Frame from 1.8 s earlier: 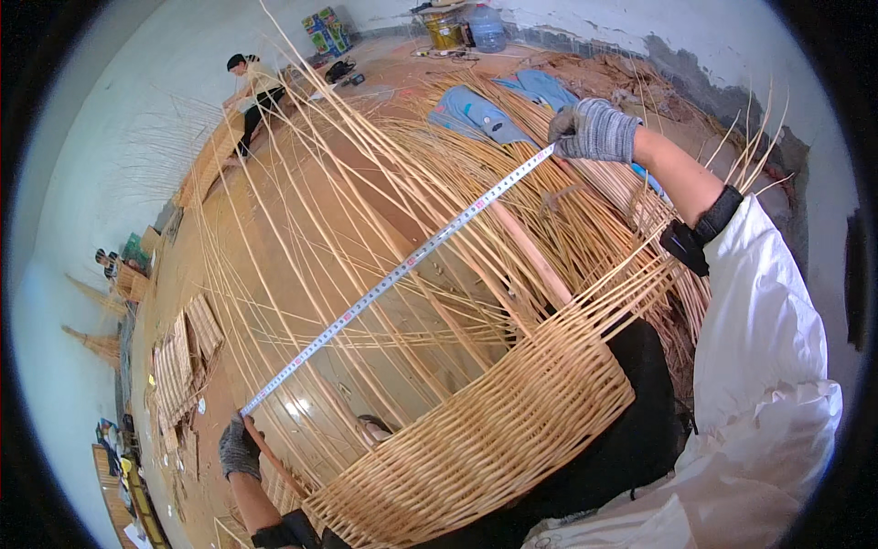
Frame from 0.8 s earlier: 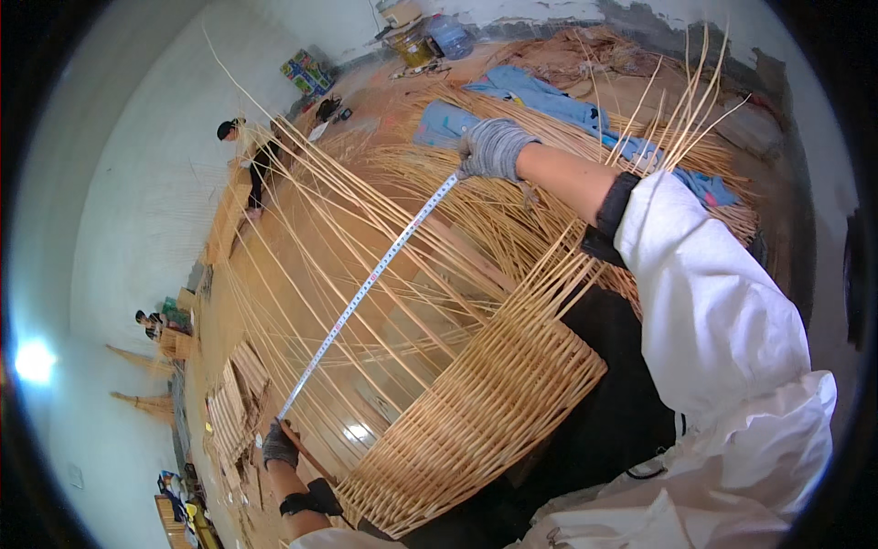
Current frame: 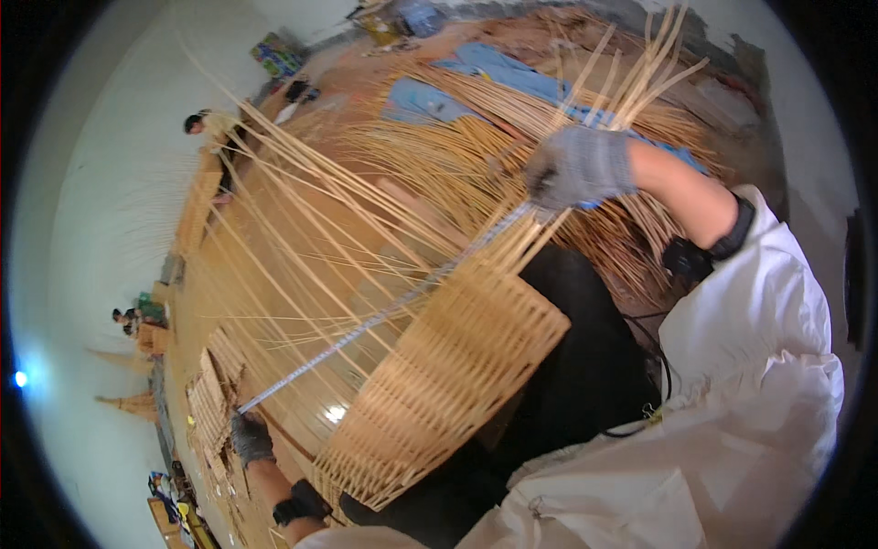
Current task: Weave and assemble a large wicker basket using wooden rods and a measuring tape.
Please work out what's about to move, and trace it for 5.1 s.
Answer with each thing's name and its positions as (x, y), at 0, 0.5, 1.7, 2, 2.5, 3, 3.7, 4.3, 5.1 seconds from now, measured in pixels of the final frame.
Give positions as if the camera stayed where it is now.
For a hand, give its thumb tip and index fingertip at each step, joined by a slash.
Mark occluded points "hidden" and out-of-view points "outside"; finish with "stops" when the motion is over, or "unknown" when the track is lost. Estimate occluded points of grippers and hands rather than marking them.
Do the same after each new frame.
unfinished wicker basket: (442, 382) (431, 389) (410, 303) (433, 310) (420, 307) (370, 346) (395, 331) (402, 294) (391, 325)
blue tape measure: (549, 196) (642, 278) hidden hidden hidden hidden hidden hidden hidden
left hand: (230, 411)/(240, 407) (275, 423)/(276, 423) (289, 420)/(303, 427) (242, 429)/(258, 434) (262, 434)/(281, 445) (311, 517)/(329, 515) (285, 443)/(261, 436) (233, 292)/(268, 293) (252, 364)/(261, 345)
right hand: (540, 212)/(539, 191) (635, 288)/(631, 270) (442, 101)/(455, 97) (402, 54)/(421, 63) (467, 71)/(483, 75) (394, 92)/(407, 84) (462, 270)/(454, 245) (442, 132)/(435, 119) (363, 163)/(384, 153)

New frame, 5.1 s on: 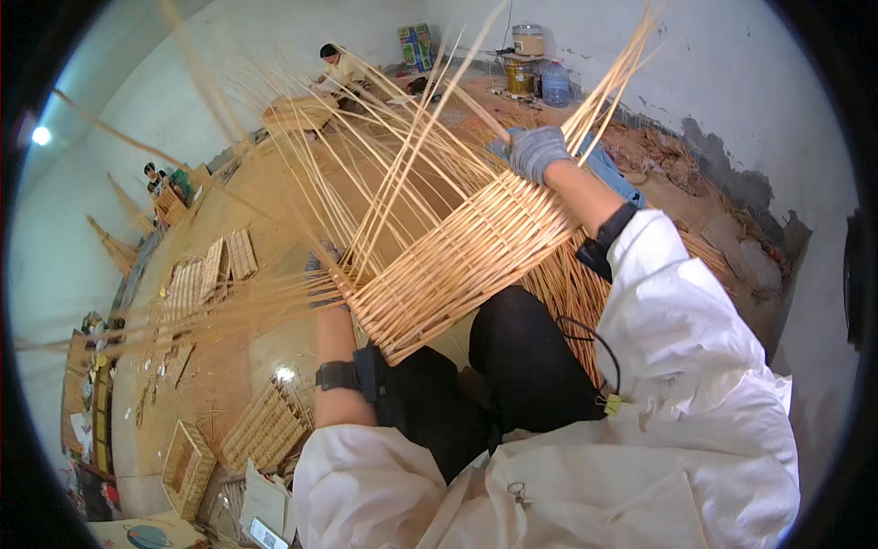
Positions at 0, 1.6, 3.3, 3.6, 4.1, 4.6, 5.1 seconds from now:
unfinished wicker basket: (460, 268) (464, 323) (415, 330) (471, 338) (441, 342) stops
blue tape measure: hidden hidden (668, 404) (652, 391) (585, 341) (463, 232) (389, 232)
left hand: (315, 242)/(325, 236) (383, 359)/(370, 348) (431, 303)/(413, 292) (470, 318)/(458, 302) (572, 342)/(564, 335) (282, 368)/(291, 367) (315, 268)/(298, 251)
right hand: (510, 148)/(522, 152) (523, 238)/(525, 234) (668, 413)/(674, 411) (631, 369)/(635, 366) (574, 345)/(575, 320) (443, 236)/(450, 236) (365, 226)/(377, 218)

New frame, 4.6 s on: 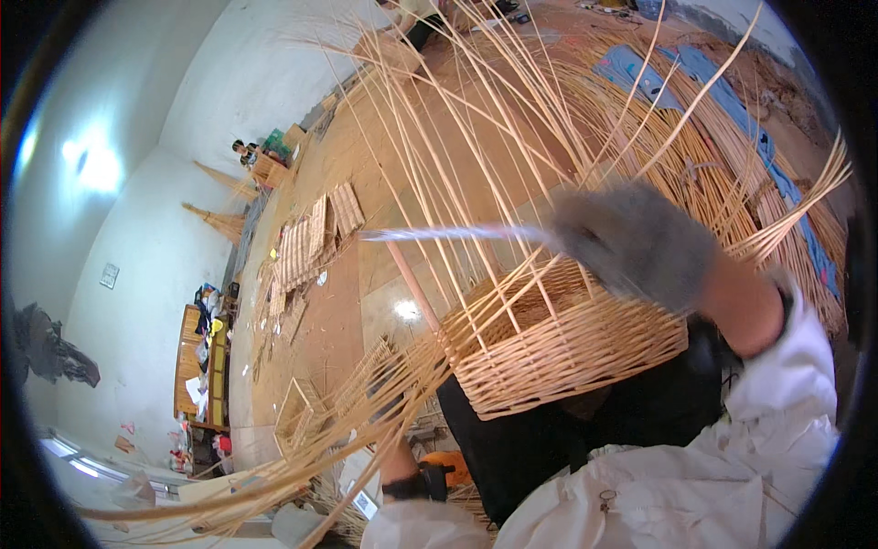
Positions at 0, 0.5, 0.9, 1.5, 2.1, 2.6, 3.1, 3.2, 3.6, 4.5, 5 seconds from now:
unfinished wicker basket: (562, 340) (562, 340) (570, 333) (580, 319) (580, 320) (571, 341) (516, 293) (514, 295) (553, 271) (578, 319) (583, 344)
blue tape measure: (590, 244) (498, 208) (676, 132) (672, 137) (618, 86) (756, 398) (757, 292) (716, 225) (694, 171) (723, 245) (734, 289)
left hand: (384, 360)/(395, 355) (414, 254)/(394, 233) (396, 250)/(391, 237) (371, 235)/(379, 238) (358, 322)/(381, 306) (657, 265)/(637, 252) (334, 274)/(349, 263) (325, 305)/(338, 292) (347, 265)/(358, 254) (382, 342)/(395, 339) (390, 356)/(392, 342)
right hand: (562, 251)/(572, 247) (467, 206)/(482, 193) (647, 131)/(660, 129) (638, 124)/(648, 120) (615, 79)/(598, 66) (752, 388)/(749, 393) (758, 269)/(748, 270) (707, 213)/(698, 203) (675, 131)/(668, 143) (719, 206)/(711, 217) (707, 246)/(709, 264)

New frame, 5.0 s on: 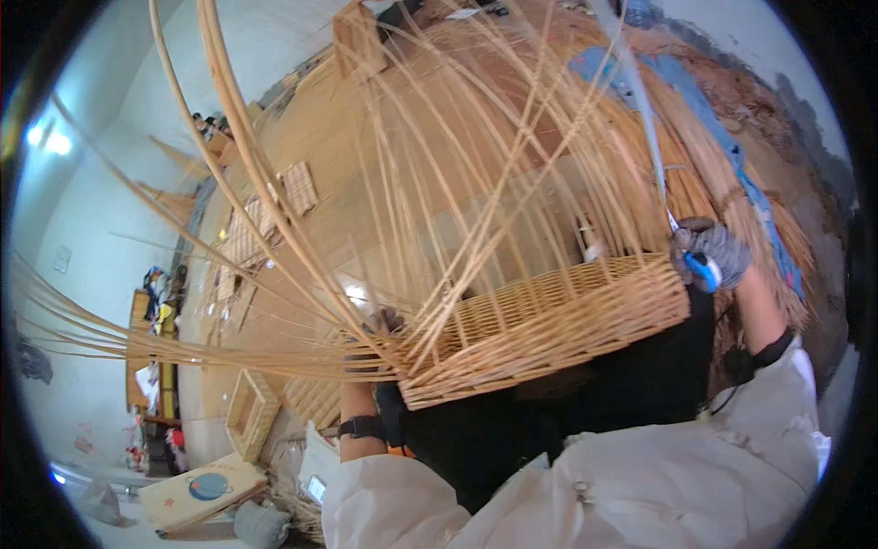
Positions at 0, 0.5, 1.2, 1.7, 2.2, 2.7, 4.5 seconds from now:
unfinished wicker basket: (538, 329) (535, 350) (535, 350) (535, 350) (535, 350) (535, 350) (544, 328)
blue tape measure: (701, 269) (573, 185) (591, 164) (650, 141) (651, 143) (661, 142) hidden
left hand: (338, 346)/(340, 331) (352, 277)/(342, 261) (338, 253)/(350, 256) (334, 258)/(334, 275) (344, 251)/(343, 266) (343, 256)/(341, 267) (372, 323)/(394, 329)
right hand: (674, 228)/(674, 245) (534, 192)/(547, 198) (555, 162)/(559, 159) (630, 146)/(634, 147) (627, 142)/(636, 139) (641, 143)/(644, 138) (641, 241)/(637, 216)

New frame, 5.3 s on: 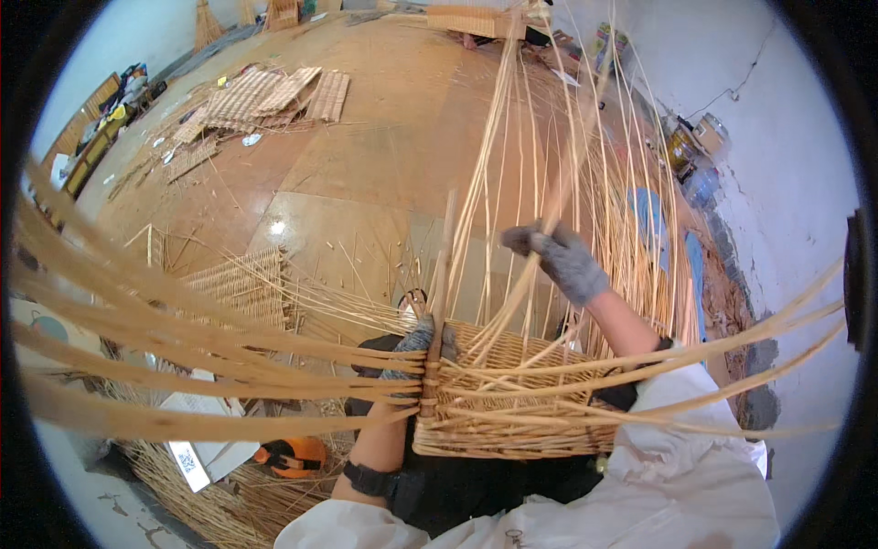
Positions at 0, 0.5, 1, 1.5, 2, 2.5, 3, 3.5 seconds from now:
unfinished wicker basket: (521, 398) (526, 403) (535, 405) (528, 406) (549, 400) (546, 390) (539, 392) (549, 399)
left hand: (421, 313)/(442, 328) (421, 314)/(441, 322) (425, 304)/(443, 316) (404, 321)/(421, 324) (452, 381)/(441, 378) (472, 394)/(451, 378) (472, 374)/(441, 372) (510, 368)/(452, 363)
right hand: (533, 237)/(518, 236) (487, 255)/(515, 254) (556, 318)/(543, 321) (556, 364)/(551, 386) (518, 367)/(514, 384) (535, 351)/(534, 359) (515, 260)/(521, 242) (609, 363)/(607, 369)

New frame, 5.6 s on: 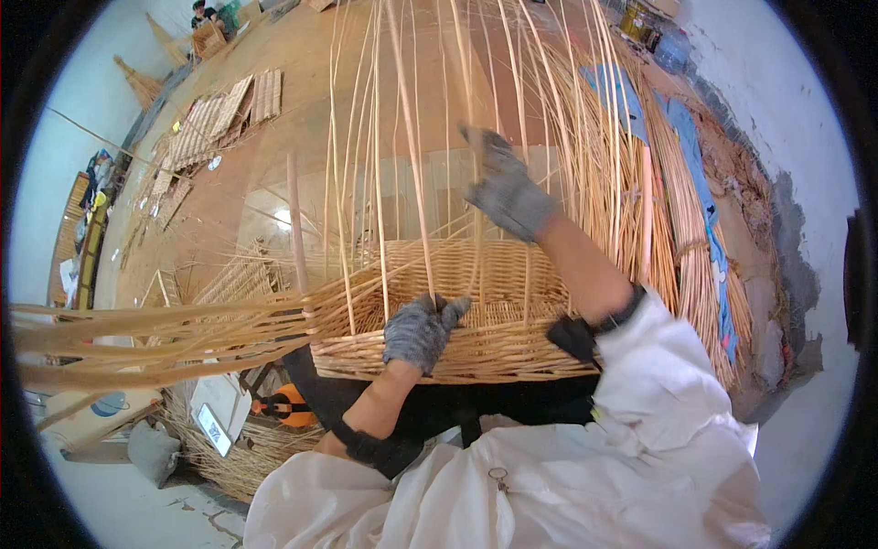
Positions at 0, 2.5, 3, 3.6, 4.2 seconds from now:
unfinished wicker basket: (460, 316) (482, 299) (505, 302) (503, 309) (525, 276)
left hand: (467, 307)/(437, 311) (577, 281)/(562, 273) (607, 308)/(580, 254) (580, 352)/(596, 293) (574, 299)/(584, 220)
right hand: (474, 169)/(468, 140) (604, 214)/(601, 183) (652, 249)/(643, 249) (641, 271)/(636, 289) (622, 199)/(615, 206)

